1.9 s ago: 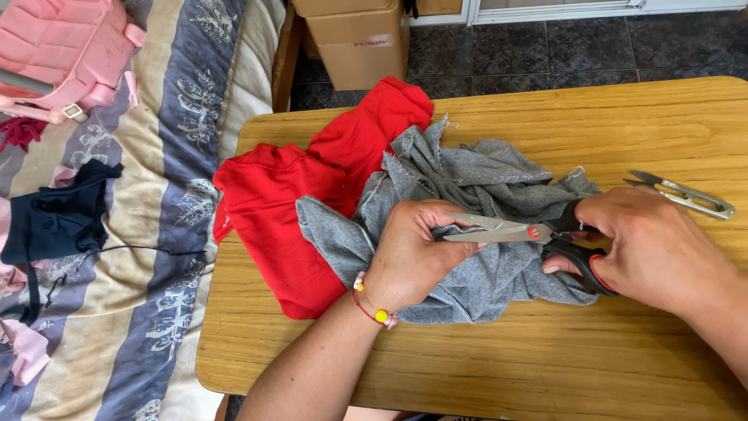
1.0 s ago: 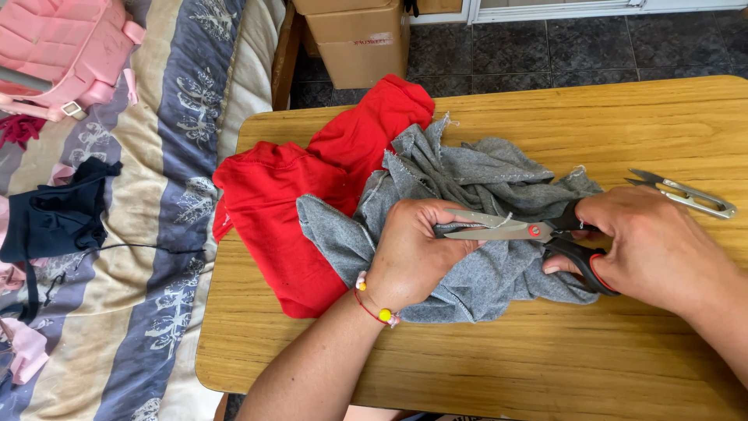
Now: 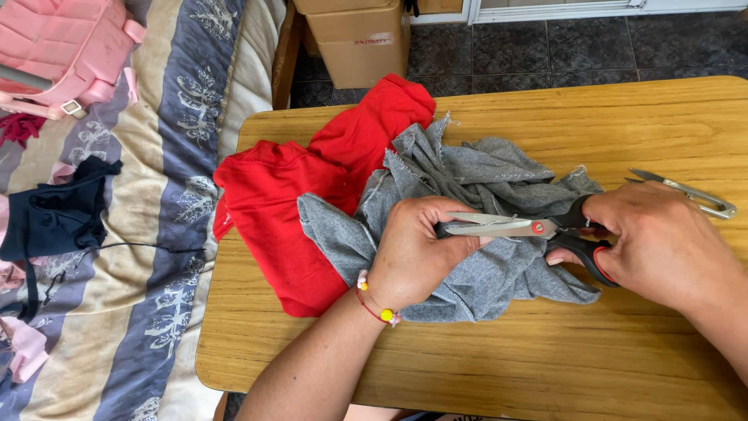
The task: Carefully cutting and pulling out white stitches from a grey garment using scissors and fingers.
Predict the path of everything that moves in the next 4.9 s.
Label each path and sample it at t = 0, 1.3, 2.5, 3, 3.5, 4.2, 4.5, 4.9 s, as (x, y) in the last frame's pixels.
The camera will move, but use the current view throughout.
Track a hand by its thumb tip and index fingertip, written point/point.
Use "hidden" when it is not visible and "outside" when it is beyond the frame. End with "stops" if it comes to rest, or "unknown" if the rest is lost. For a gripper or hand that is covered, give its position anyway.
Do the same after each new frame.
black and red handled scissors: (540, 228) (648, 151) (612, 163) (612, 163) (595, 172) (631, 164) (587, 186) (600, 178)
grey garment: (467, 228) (471, 224) (494, 229) (495, 231) (500, 241) (492, 203) (490, 203) (490, 229)
left hand: (491, 237)/(490, 225) (400, 208)/(399, 202) (483, 229)/(496, 220) (481, 232)/(503, 221) (505, 233)/(514, 234) (523, 249)/(515, 253) (522, 246)/(522, 252) (472, 236)/(485, 228)
right hand: (552, 257)/(608, 240) (571, 236)/(578, 223) (563, 243)/(567, 229) (564, 246)/(567, 230) (556, 251)/(559, 235) (558, 239)/(565, 222) (543, 258)/(552, 245) (549, 254)/(557, 241)

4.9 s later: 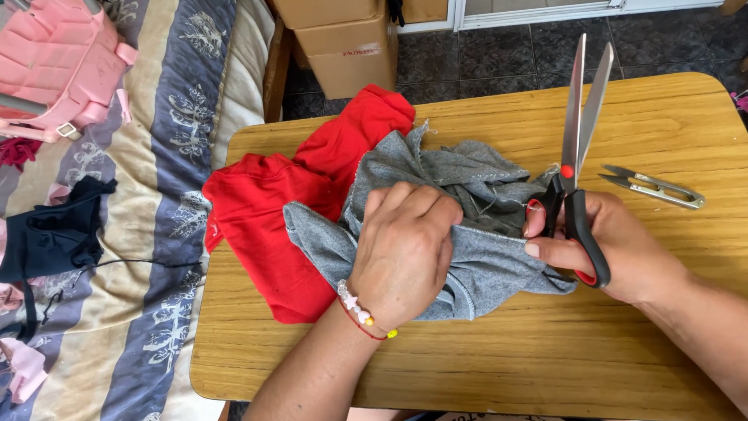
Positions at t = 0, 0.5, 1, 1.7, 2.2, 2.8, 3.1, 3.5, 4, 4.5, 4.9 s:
black and red handled scissors: (568, 174) (566, 176) (550, 186) (550, 192) (555, 207) (523, 226) stops
grey garment: (465, 228) (467, 218) (449, 211) (449, 212) (451, 207) (455, 235) (453, 230) stops
left hand: (445, 235)/(456, 227) (491, 249)/(490, 246) (517, 263)/(504, 258) (508, 263)/(500, 257) (497, 247)/(496, 245) (475, 237)/(476, 227) (467, 237)/(469, 228) (466, 241)/(469, 228) (467, 235)/(468, 227) (473, 240)/(471, 240) (464, 242)/(470, 228)
right hand: (525, 249)/(532, 237) (524, 252)/(529, 241) (509, 260)/(518, 248) (512, 262)/(516, 249) (516, 262)/(519, 240) (531, 275)/(562, 233) (536, 280)/(574, 239) (534, 268)/(577, 237) (535, 261)/(580, 238) (531, 265)/(577, 239) (532, 264)/(573, 236)

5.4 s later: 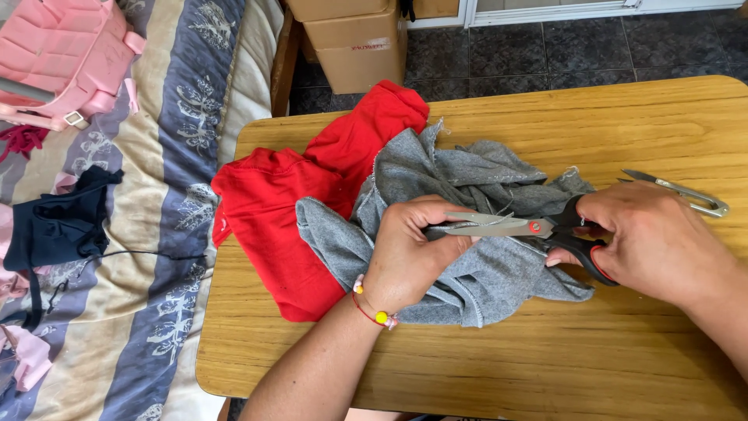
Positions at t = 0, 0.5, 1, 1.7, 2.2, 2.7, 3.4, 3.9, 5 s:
black and red handled scissors: (539, 228) (532, 234) (536, 230) (531, 234) (600, 158) (617, 153) (605, 158) stops
grey garment: (473, 240) (467, 232) (465, 230) (463, 231) (464, 237) (465, 226) (467, 240) (471, 234) (476, 231)
left hand: (483, 236)/(485, 221) (485, 246)/(490, 231) (483, 238)/(486, 226) (493, 244)/(490, 232) (501, 237)/(501, 233) (430, 229)/(429, 226) (445, 241)/(486, 229) (461, 226)/(474, 222) (497, 237)/(494, 237)
right hand: (551, 260)/(596, 238) (551, 262)/(594, 242) (554, 257)/(599, 239) (561, 259)/(595, 239) (548, 249)/(538, 227) (546, 236)/(555, 221) (541, 241)/(548, 231) (542, 240)/(546, 229) (534, 231)/(541, 212)

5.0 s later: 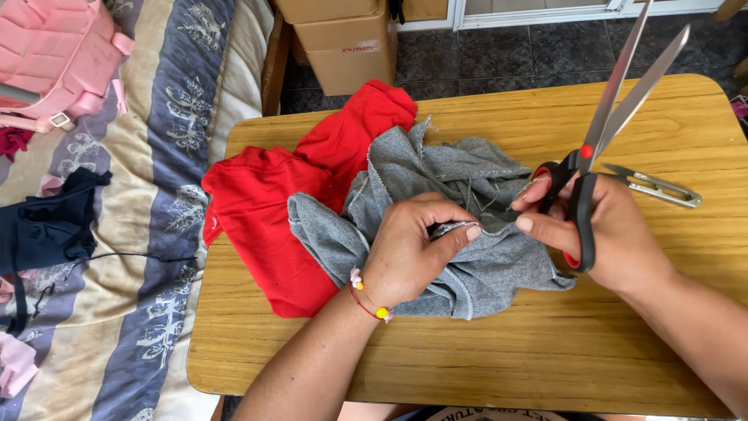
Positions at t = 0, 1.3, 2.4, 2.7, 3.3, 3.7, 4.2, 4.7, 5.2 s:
black and red handled scissors: (586, 154) (543, 191) (525, 219) (524, 222) (531, 217) (521, 224) (528, 217) (524, 220) (529, 212)
left hand: (482, 229)/(479, 231) (499, 244)/(497, 241) (480, 230)/(478, 220) (477, 236)/(470, 220) (469, 226)/(465, 212) (475, 238)/(472, 227) (466, 224)/(469, 212) (474, 229)/(476, 217) (457, 217)/(462, 212)
right hand: (519, 224)/(526, 206) (506, 252)/(509, 238) (532, 263)/(568, 232) (539, 257)/(577, 226) (544, 241)/(592, 229) (543, 247)/(577, 226) (539, 240)/(588, 224) (539, 242)/(582, 227) (551, 230)/(590, 225)

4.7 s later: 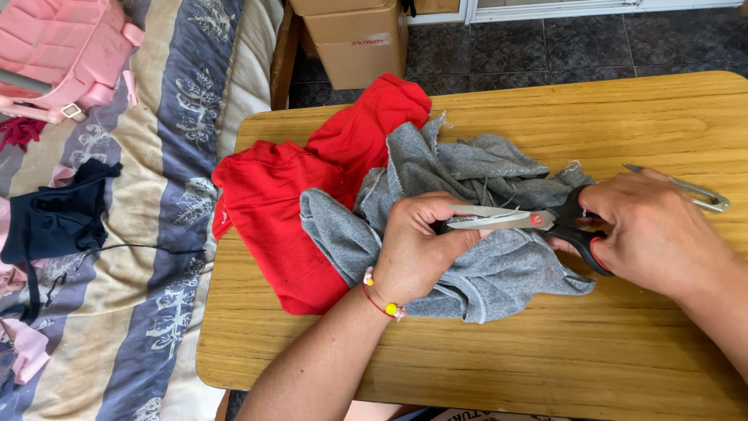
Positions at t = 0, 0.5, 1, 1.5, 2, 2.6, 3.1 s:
black and red handled scissors: (540, 220) (545, 212) (541, 218) (539, 218) (537, 218) (541, 207) (584, 160)
grey garment: (467, 225) (472, 229) (473, 227) (471, 226) (472, 226) (480, 234) (484, 234)
left hand: (491, 228)/(492, 216) (473, 216)/(479, 211) (479, 227)/(485, 216) (478, 224)/(481, 214) (482, 221)/(490, 214) stops
right hand: (555, 242)/(600, 228) (567, 230)/(609, 227) (554, 239)/(604, 228) (554, 240)/(596, 226) (556, 235)/(597, 229) (557, 235)/(598, 225) (626, 198)/(644, 183)

